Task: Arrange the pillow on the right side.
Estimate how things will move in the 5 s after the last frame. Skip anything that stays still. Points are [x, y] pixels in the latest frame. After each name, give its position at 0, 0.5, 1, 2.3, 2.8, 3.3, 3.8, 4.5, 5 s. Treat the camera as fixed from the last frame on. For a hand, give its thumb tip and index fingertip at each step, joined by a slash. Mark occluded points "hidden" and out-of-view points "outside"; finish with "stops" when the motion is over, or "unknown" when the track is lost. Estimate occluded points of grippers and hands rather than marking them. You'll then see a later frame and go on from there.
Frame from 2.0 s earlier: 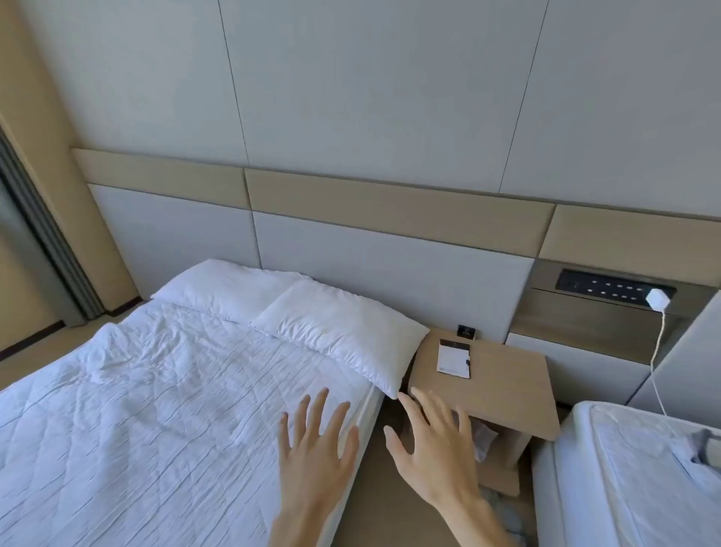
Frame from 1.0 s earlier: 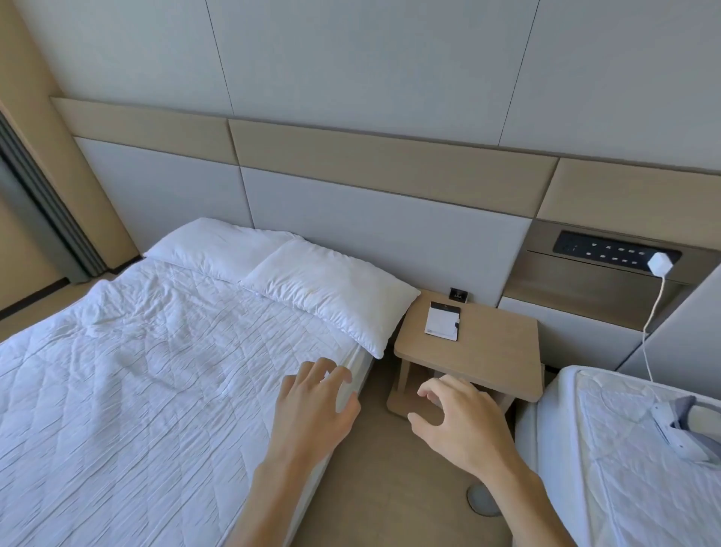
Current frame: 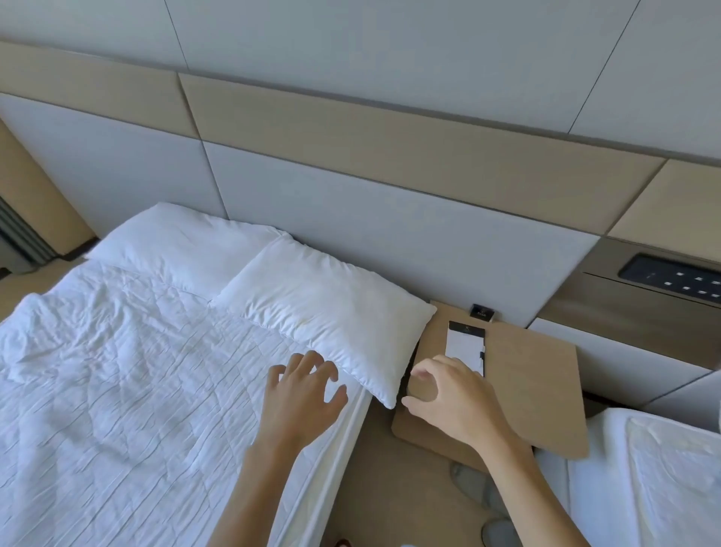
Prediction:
white pillow: [329, 310] [329, 310] [329, 310] [334, 298] [343, 286] [361, 263] [387, 240] [399, 251] [413, 241]
left hand: [341, 387]/[332, 384] [349, 296]/[342, 299] [357, 233]/[352, 235] [337, 274]/[339, 268] [328, 258]/[329, 250] [332, 234]/[333, 229] [354, 223]/[352, 218] [363, 227]/[364, 225] [380, 217]/[379, 214]
right hand: [403, 398]/[410, 375] [404, 302]/[409, 290] [406, 243]/[408, 239] [376, 289]/[385, 293] [382, 282]/[399, 284] [394, 255]/[403, 262] [428, 242]/[438, 243] [448, 249]/[455, 249] [477, 248]/[482, 245]

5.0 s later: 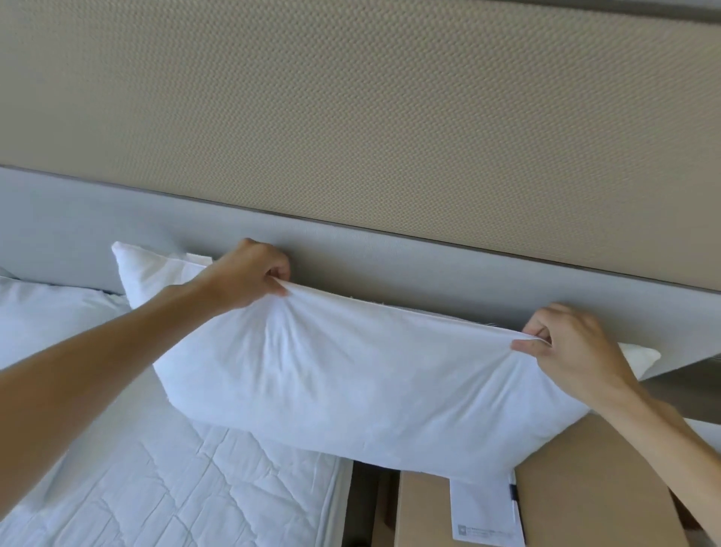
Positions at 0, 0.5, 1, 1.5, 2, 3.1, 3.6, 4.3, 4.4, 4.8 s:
white pillow: [366, 378] [370, 379] [363, 385] [355, 379] [345, 388] [303, 364] [279, 356] [248, 362] [242, 365] [223, 367]
left hand: [283, 291]/[279, 283] [262, 273]/[263, 275] [243, 291]/[245, 283] [221, 264]/[222, 270] [218, 274]/[217, 269] [149, 256]/[145, 255] [135, 242]/[129, 239] [124, 240]/[131, 247] [127, 252]/[138, 255] [154, 289]/[163, 304]
right hand: [513, 343]/[531, 347] [523, 341]/[532, 345] [444, 345]/[455, 330] [428, 319]/[431, 324] [367, 330]/[384, 330] [288, 290]/[292, 283] [196, 242]/[215, 257] [123, 256]/[152, 256] [121, 258]/[156, 257] [120, 283]/[142, 273]

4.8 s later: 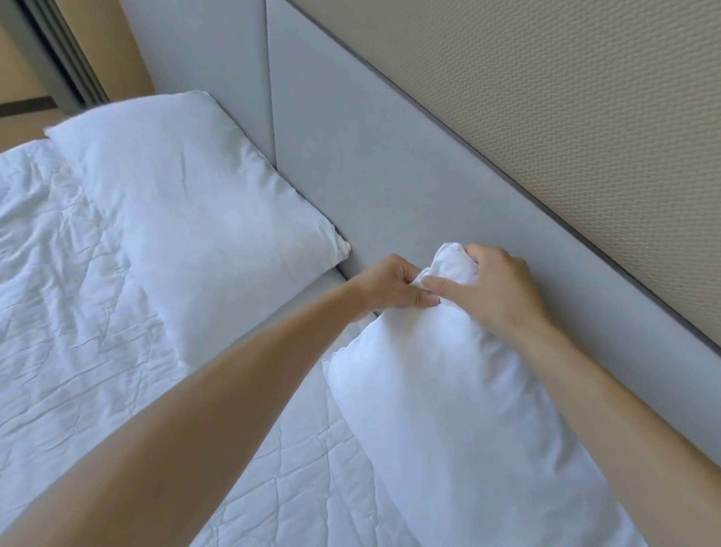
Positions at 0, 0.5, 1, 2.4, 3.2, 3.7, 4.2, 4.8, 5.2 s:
white pillow: [490, 462] [477, 435] [473, 421] [478, 398] [477, 400] [460, 400] [490, 450] [552, 524] outside
left hand: [452, 305]/[424, 308] [390, 335]/[363, 327] [365, 341]/[360, 344] [323, 354]/[330, 354] [315, 358]/[322, 356] [306, 351]/[311, 353] [406, 271]/[411, 269] [462, 241]/[464, 252] [536, 354]/[551, 326]
right hand: [426, 275]/[451, 279] [449, 259]/[463, 271] [450, 249]/[461, 264] [464, 242]/[462, 243] [460, 240]/[461, 241] [454, 244]/[468, 248] [483, 343]/[508, 311] [603, 402]/[599, 413] [600, 469]/[601, 457]

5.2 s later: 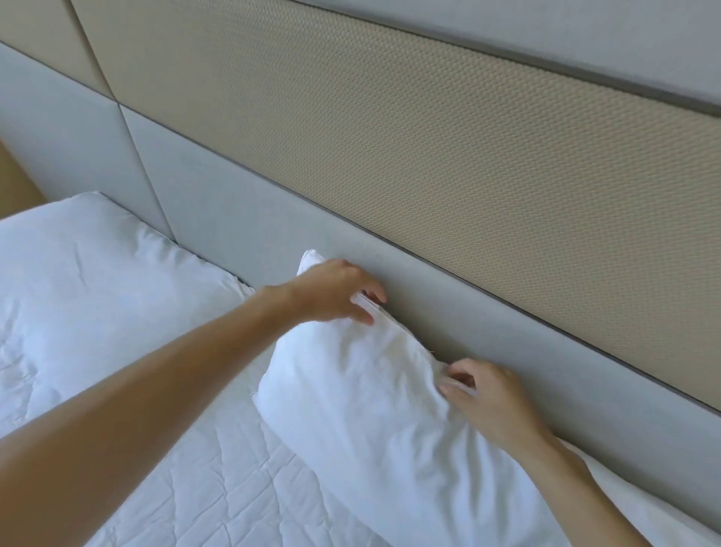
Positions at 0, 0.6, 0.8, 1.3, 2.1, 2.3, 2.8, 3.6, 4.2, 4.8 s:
white pillow: [434, 462] [451, 475] [464, 481] [484, 483] [476, 483] [468, 480] [480, 490] [556, 527] outside [517, 494]
left hand: [373, 320]/[383, 297] [391, 324]/[393, 321] [437, 367]/[443, 341] [455, 363]/[458, 368] [521, 439]/[522, 414] [512, 424]/[511, 418] [613, 511]/[607, 472] outside outside outside
right hand: [442, 388]/[445, 381] [478, 391]/[480, 397] [492, 430]/[505, 413] [565, 472]/[576, 466] [629, 517]/[647, 516] [652, 516]/[670, 527] outside outside outside outside

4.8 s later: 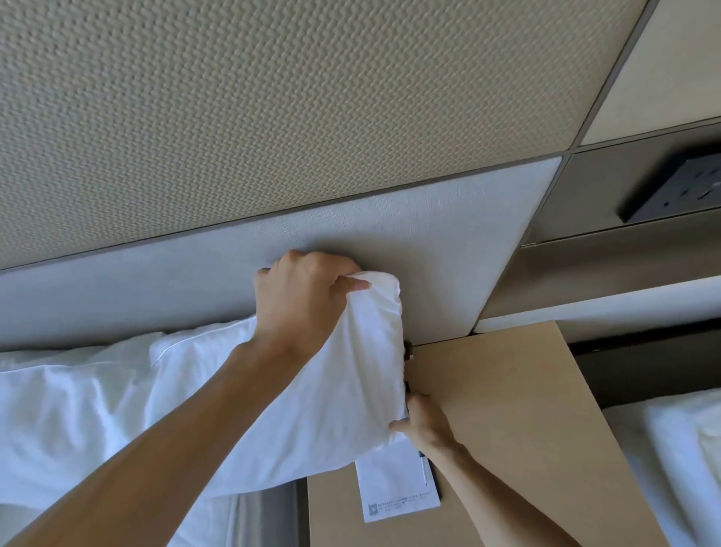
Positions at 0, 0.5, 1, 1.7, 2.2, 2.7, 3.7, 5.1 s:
white pillow: [152, 420] [146, 433] [146, 428] [178, 397] [180, 400] [193, 412] [67, 449] [100, 439]
left hand: [360, 266]/[354, 272] [355, 280]/[355, 283] [198, 489]/[203, 496] [167, 436]/[195, 419] [132, 456]/[160, 445] [137, 516]/[171, 476] [0, 444]/[23, 435] outside
right hand: [387, 432]/[395, 421] [407, 435]/[414, 424] [255, 456]/[268, 460] [186, 447]/[215, 432] [215, 443]/[263, 417] [224, 491]/[260, 461] [173, 408]/[197, 383] [337, 302]/[337, 303]

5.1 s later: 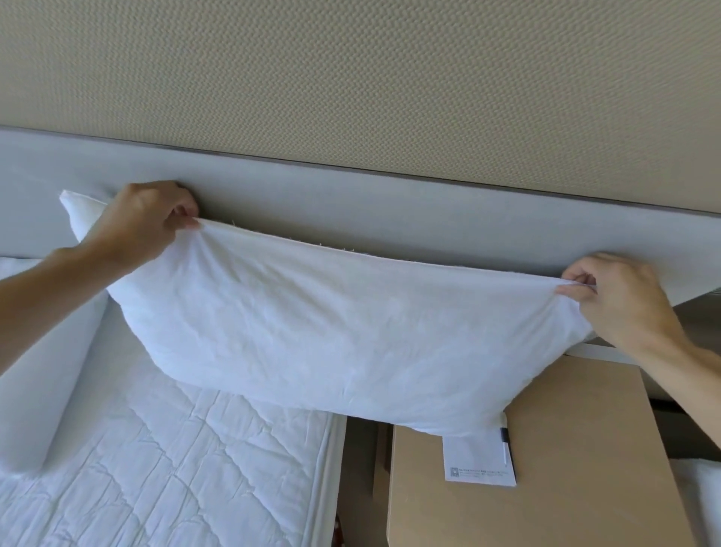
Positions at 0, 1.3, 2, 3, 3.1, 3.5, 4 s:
left hand: [189, 217]/[189, 214] [355, 278]/[349, 261] [347, 256]/[338, 242] outside/[598, 445] outside/[603, 535] outside outside
right hand: [562, 288]/[567, 289] [458, 277]/[464, 283] [467, 273]/[469, 271] outside outside outside outside

